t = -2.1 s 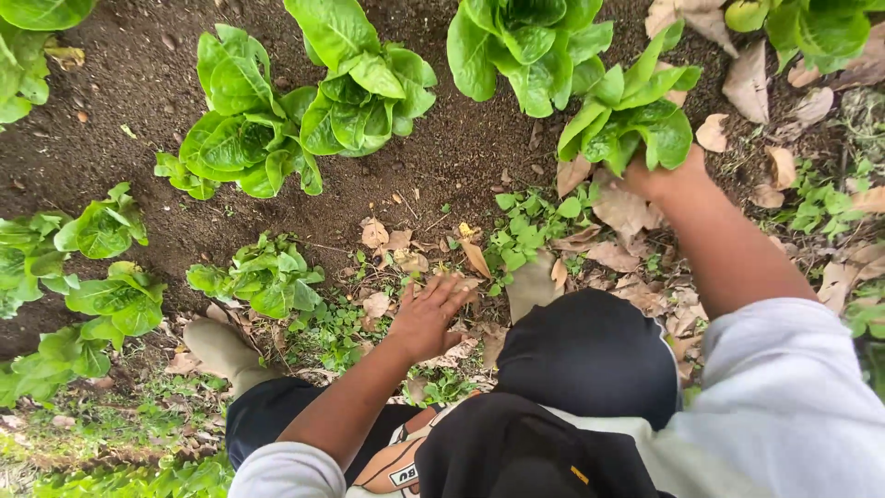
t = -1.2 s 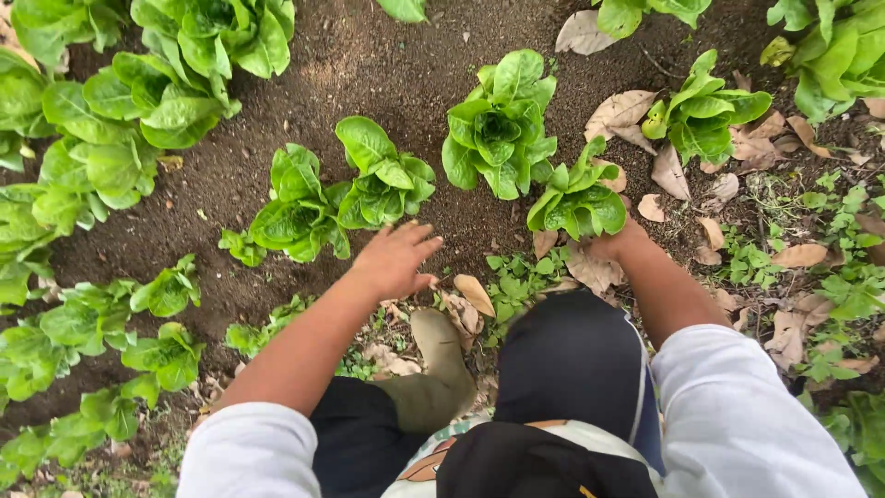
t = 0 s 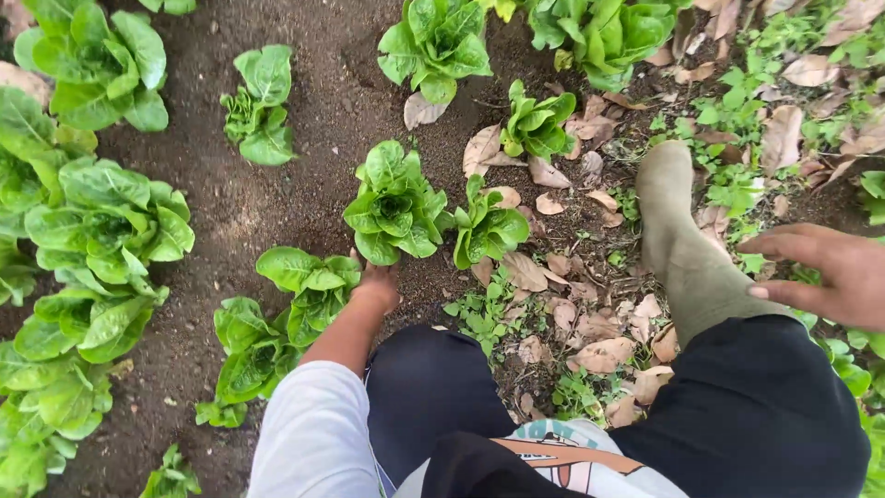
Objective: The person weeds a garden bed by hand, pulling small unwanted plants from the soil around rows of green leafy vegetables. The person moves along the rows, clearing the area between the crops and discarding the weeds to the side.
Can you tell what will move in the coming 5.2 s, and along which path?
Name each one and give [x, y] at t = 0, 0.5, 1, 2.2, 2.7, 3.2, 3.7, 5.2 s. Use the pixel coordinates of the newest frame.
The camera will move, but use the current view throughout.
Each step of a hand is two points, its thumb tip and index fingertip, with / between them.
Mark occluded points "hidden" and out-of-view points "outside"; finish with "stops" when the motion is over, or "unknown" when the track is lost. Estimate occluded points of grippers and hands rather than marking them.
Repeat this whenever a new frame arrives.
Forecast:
veined brown dry leaf: [481, 149] [481, 149] [490, 180] [466, 170] stops
small weed sprig: [412, 140] [412, 140] [412, 140] [385, 159] [390, 135] [433, 163] hidden hidden
left hand: [398, 297]/[399, 257] [442, 297]/[434, 275] [513, 213]/[498, 207] [450, 214]/[401, 216] [458, 211]/[408, 215] [517, 219]/[508, 202] [499, 265]/[488, 245] [500, 242]/[480, 234]
right hand: [757, 294]/[741, 246] [556, 119]/[540, 110] [503, 168]/[482, 165] [400, 158]/[382, 149] [393, 148]/[385, 149] [449, 159]/[443, 159] [429, 187]/[429, 188] [514, 218]/[514, 218]

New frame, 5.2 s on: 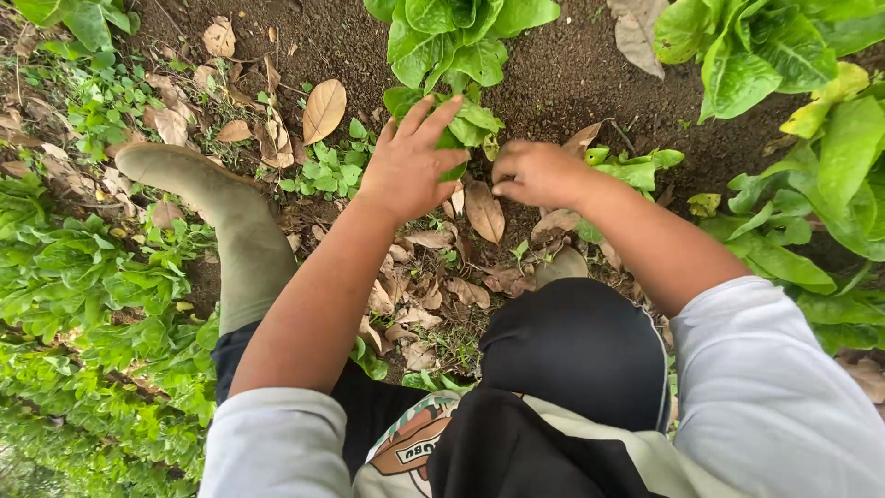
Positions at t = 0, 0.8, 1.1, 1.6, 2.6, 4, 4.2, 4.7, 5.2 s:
broadleaf weed clump: [329, 166] [329, 166] [329, 166] [329, 166] [329, 166] [329, 166] [284, 161] [328, 184] [436, 324]
long curled dry leaf: [556, 221] [523, 185] hidden hidden hidden hidden hidden hidden hidden
left hand: [460, 185]/[468, 152] [382, 125]/[381, 113] [404, 145]/[410, 108] [440, 142]/[429, 139] [410, 148]/[413, 140] [292, 124]/[294, 131] [298, 129]/[303, 131] [335, 137]/[340, 126] [350, 162]/[351, 150]
right hand: [497, 189]/[498, 185] [540, 172]/[536, 157] [457, 204]/[478, 175] [433, 280]/[443, 255] [436, 263]/[440, 240] [349, 178]/[344, 130] [370, 160]/[365, 157] [381, 198]/[359, 160] [451, 319]/[434, 300]

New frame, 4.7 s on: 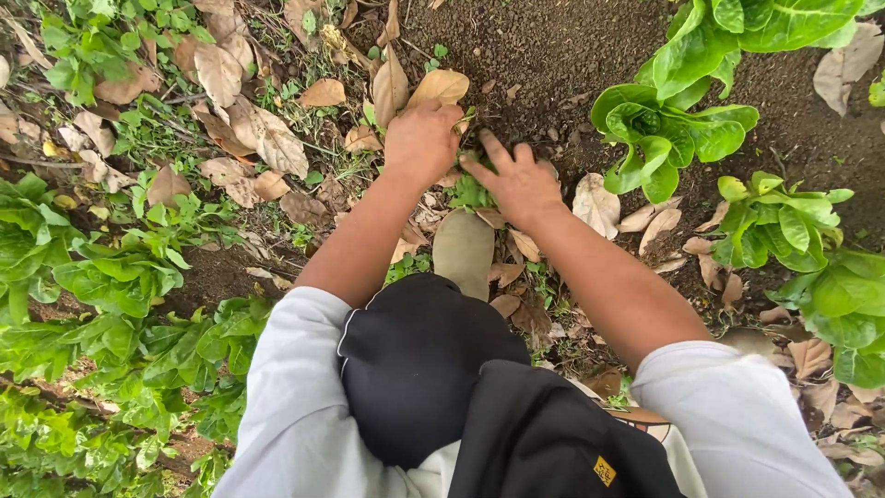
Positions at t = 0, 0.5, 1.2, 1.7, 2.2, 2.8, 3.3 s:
broadleaf weed clump: [470, 191] [539, 346] [544, 333] stops
oval tan dry leaf: [438, 90] [444, 107] [443, 95] stops
left hand: [450, 131]/[455, 118] [455, 161]/[456, 147] [505, 145]/[492, 121] [515, 272]/[502, 246] [564, 269]/[553, 230] [674, 313]/[699, 293] [741, 240]/[763, 240]
right hand: [496, 206]/[474, 160] [562, 342]/[536, 320] [521, 145]/[523, 139] [666, 277]/[653, 263] [792, 141]/[810, 112] [869, 224]/[880, 201] [813, 184]/[814, 168]

